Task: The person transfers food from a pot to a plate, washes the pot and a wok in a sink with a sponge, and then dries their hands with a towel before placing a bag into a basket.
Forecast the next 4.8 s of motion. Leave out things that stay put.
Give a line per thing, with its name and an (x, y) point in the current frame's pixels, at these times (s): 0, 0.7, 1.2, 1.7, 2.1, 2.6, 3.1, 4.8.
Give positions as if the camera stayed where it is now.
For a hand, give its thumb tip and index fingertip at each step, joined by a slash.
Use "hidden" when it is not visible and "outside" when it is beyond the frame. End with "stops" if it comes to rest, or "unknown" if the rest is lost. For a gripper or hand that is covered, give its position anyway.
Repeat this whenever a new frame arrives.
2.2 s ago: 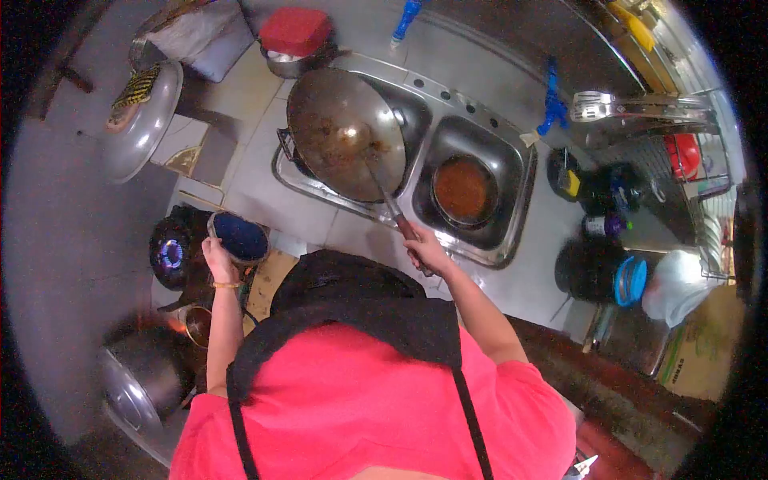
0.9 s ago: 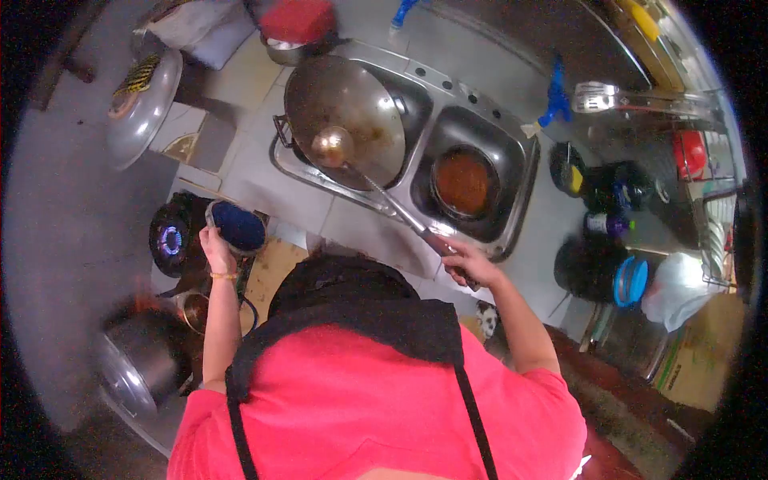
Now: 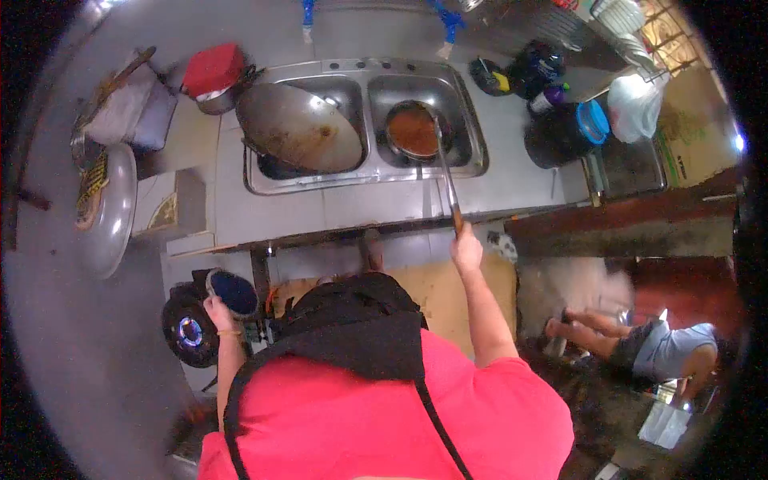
long metal ladle with wooden handle: (448, 176) (436, 180) (443, 175) (443, 157) (232, 184) (171, 127) (161, 137) (161, 137)
blue pot holder: (233, 293) (241, 353) (247, 322) (238, 311) (243, 362) (278, 414) (289, 410) (284, 307)
left hand: (214, 291)/(216, 290) (226, 351)/(226, 355) (231, 324)/(225, 329) (222, 317)/(217, 322) (232, 360)/(230, 362) (269, 416)/(270, 417) (280, 422)/(283, 423) (277, 303)/(273, 303)
right hand: (458, 235)/(465, 224) (432, 239)/(439, 232) (445, 236)/(451, 229) (445, 235)/(450, 229) (271, 255)/(278, 238) (168, 164)/(175, 162) (147, 186)/(146, 182) (437, 294)/(439, 289)

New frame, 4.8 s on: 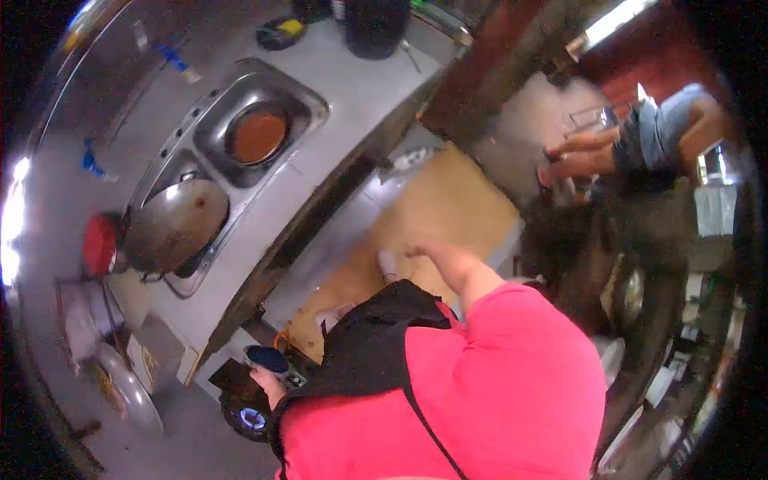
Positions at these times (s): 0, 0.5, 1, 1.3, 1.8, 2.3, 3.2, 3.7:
blue pot holder: (266, 359) (286, 281) (338, 211) (389, 217) (366, 274) (329, 261) (341, 378) (234, 247)
white plate with red plaid rim: hidden (621, 437) (621, 437) (621, 437) (622, 437) (575, 264) (369, 107) (370, 106)
left hand: (257, 361)/(258, 362) (257, 262)/(253, 261) (340, 206)/(337, 202) (389, 210)/(384, 205) (363, 259)/(352, 250) (325, 256)/(318, 250) (325, 390)/(323, 395) (218, 268)/(211, 257)
right hand: (392, 243)/(392, 237) (465, 230)/(467, 234) (426, 387)/(423, 388) (568, 423)/(565, 421) (612, 444)/(616, 436) (559, 304)/(556, 294) (384, 133)/(384, 142) (283, 173)/(273, 180)

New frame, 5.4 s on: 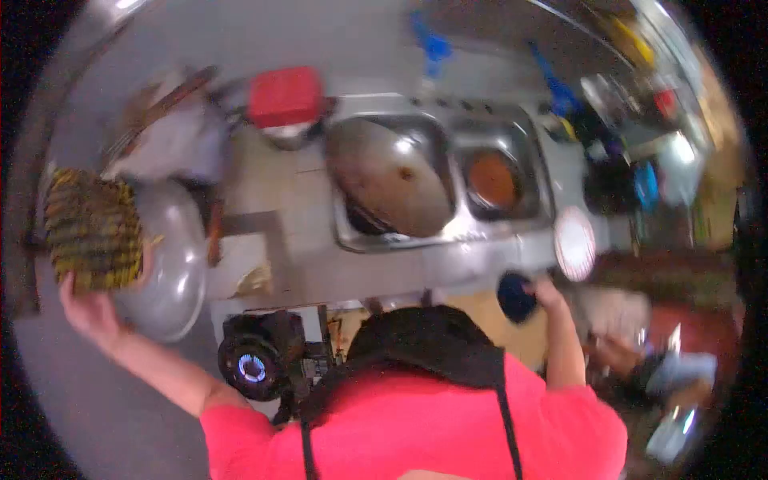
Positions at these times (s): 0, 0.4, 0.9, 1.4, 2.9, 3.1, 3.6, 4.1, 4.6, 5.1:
blue pot holder: (517, 296) (552, 244) (553, 212) (541, 209) (530, 204) (518, 208) (555, 190) (578, 170) (576, 172) (576, 178)
yellow and black striped pot holder: (94, 229) (475, 205) (491, 150) (473, 134) (483, 149) (482, 147) (499, 128) (511, 128) (507, 145) (511, 149)
round metal strainer with brown food: (492, 181) (492, 181) (492, 181) (492, 181) (514, 177) (508, 178) (537, 161) (558, 152) (553, 159) (552, 162)
left hand: (70, 273)/(72, 256) (457, 196)/(462, 191) (503, 138)/(501, 138) (479, 134)/(478, 129) (499, 144)/(497, 146) (497, 143)/(495, 146) (521, 128)/(517, 130) (535, 122)/(530, 127) (520, 136)/(523, 134) (523, 141)/(526, 136)
right hand: (525, 285)/(525, 280) (567, 242)/(563, 238) (559, 208)/(555, 207) (539, 210)/(540, 206) (532, 202)/(527, 200) (518, 208)/(515, 207) (555, 189)/(551, 187) (594, 166)/(580, 165) (585, 173)/(578, 171) (579, 176)/(574, 172)

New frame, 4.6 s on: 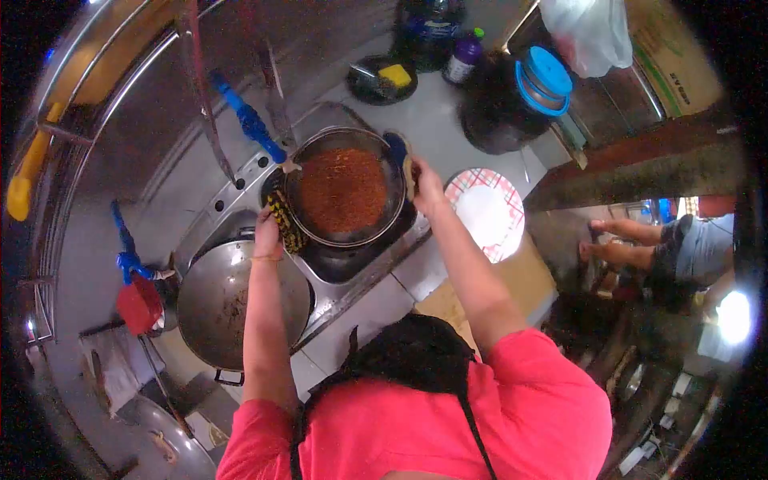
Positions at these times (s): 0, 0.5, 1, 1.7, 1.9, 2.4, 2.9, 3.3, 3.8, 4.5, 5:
blue pot holder: (400, 162) (409, 166) (407, 161) (397, 140) (394, 140) (390, 140) (389, 147) (389, 151) stops
yellow and black striped pot holder: (282, 220) (286, 223) (289, 220) (283, 206) (281, 206) (273, 200) (281, 206) (285, 207) (287, 204) (289, 206) (297, 209)
round metal strainer with brown food: (343, 188) (346, 192) (349, 189) (342, 168) (338, 167) (335, 171) (336, 177) (339, 178) (340, 178) stops
left hand: (277, 207)/(283, 197) (283, 211)/(286, 198) (285, 210)/(286, 194) (279, 190)/(275, 177) (277, 185)/(275, 173) (269, 192)/(269, 179) (277, 191)/(275, 179) (281, 191)/(278, 183) (281, 202)/(275, 191) (279, 200)/(272, 189) (286, 202)/(283, 192)
right hand: (416, 152)/(403, 157) (410, 162)/(402, 159) (411, 162)/(408, 161) (404, 138)/(403, 135) (398, 136)/(398, 136) (394, 140)/(393, 140) (394, 143)/(394, 143) (399, 141)/(400, 138) (400, 142)/(400, 139) stops

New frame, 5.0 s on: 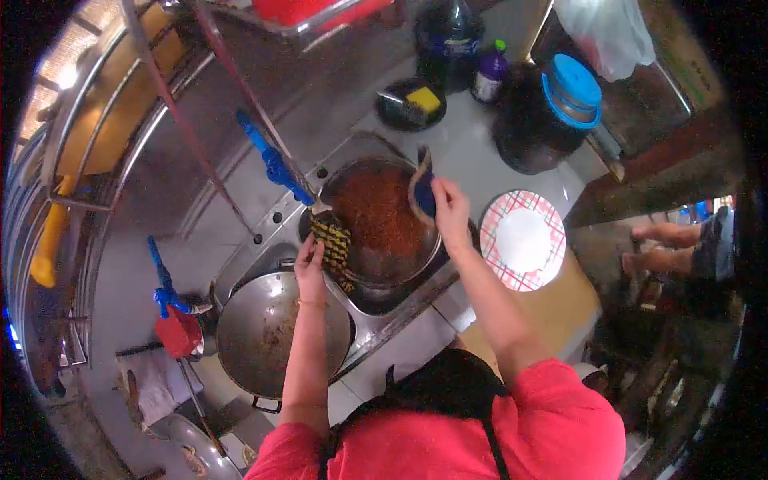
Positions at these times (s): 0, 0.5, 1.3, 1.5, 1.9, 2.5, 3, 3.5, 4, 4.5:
blue pot holder: (422, 188) (414, 176) (413, 185) (412, 181) (402, 197) (410, 192) (408, 198) (417, 186) (417, 183) (403, 172)
yellow and black striped pot holder: (332, 247) (320, 235) (318, 235) (316, 234) (309, 244) (321, 248) (317, 248) (324, 240) (321, 235) (314, 234)
round metal strainer with brown food: (377, 220) (367, 204) (367, 209) (366, 208) (362, 218) (370, 223) (369, 227) (376, 218) (369, 208) (363, 201)
left hand: (320, 241)/(317, 231) (307, 224)/(303, 213) (306, 238)/(303, 229) (306, 240)/(301, 229) (302, 242)/(296, 233) (303, 242)/(297, 231) (309, 243)/(305, 232) (313, 236)/(308, 225) (310, 230)/(303, 218) (300, 227)/(295, 217)
right hand: (435, 179)/(434, 177) (427, 173)/(427, 169) (426, 181)/(425, 178) (418, 173)/(419, 167) (412, 189)/(410, 182) (421, 184)/(420, 183) (422, 192)/(421, 190) (433, 180)/(432, 174) (427, 180)/(427, 174) (419, 164)/(418, 159)

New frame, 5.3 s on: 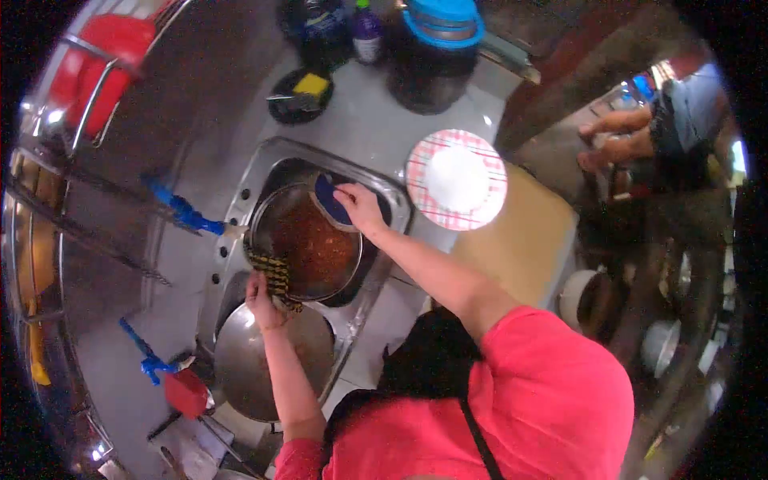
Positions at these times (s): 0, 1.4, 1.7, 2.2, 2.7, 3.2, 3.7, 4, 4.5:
blue pot holder: (335, 202) (418, 253) (394, 275) (376, 278) (501, 265) (598, 297) (614, 303) (603, 320) (499, 329)
yellow and black striped pot holder: (272, 277) (450, 262) (424, 290) (404, 298) (498, 293) (585, 319) (600, 326) (592, 343) (473, 339)
white plate with red plaid rim: (456, 180) (456, 180) (462, 178) (497, 183) (620, 302) (620, 374) (636, 377) (644, 378) hidden
round metal strainer with brown food: (306, 242) (533, 158) (461, 178) (498, 188) (619, 301) (621, 373) (638, 379) (649, 379) hidden
left hand: (264, 272)/(260, 263) (412, 255)/(405, 251) (385, 279)/(384, 275) (369, 276)/(370, 273) (510, 266)/(490, 258) (609, 295)/(598, 282) (622, 298)/(617, 290) (610, 313)/(603, 307) (480, 342)/(480, 324)
right hand: (337, 191)/(341, 184) (529, 177)/(524, 162) (496, 194)/(490, 189) (509, 207)/(506, 198) (596, 321)/(595, 312) (589, 387)/(590, 384) (605, 373)/(601, 371) (608, 321)/(608, 311) (495, 342)/(490, 300)

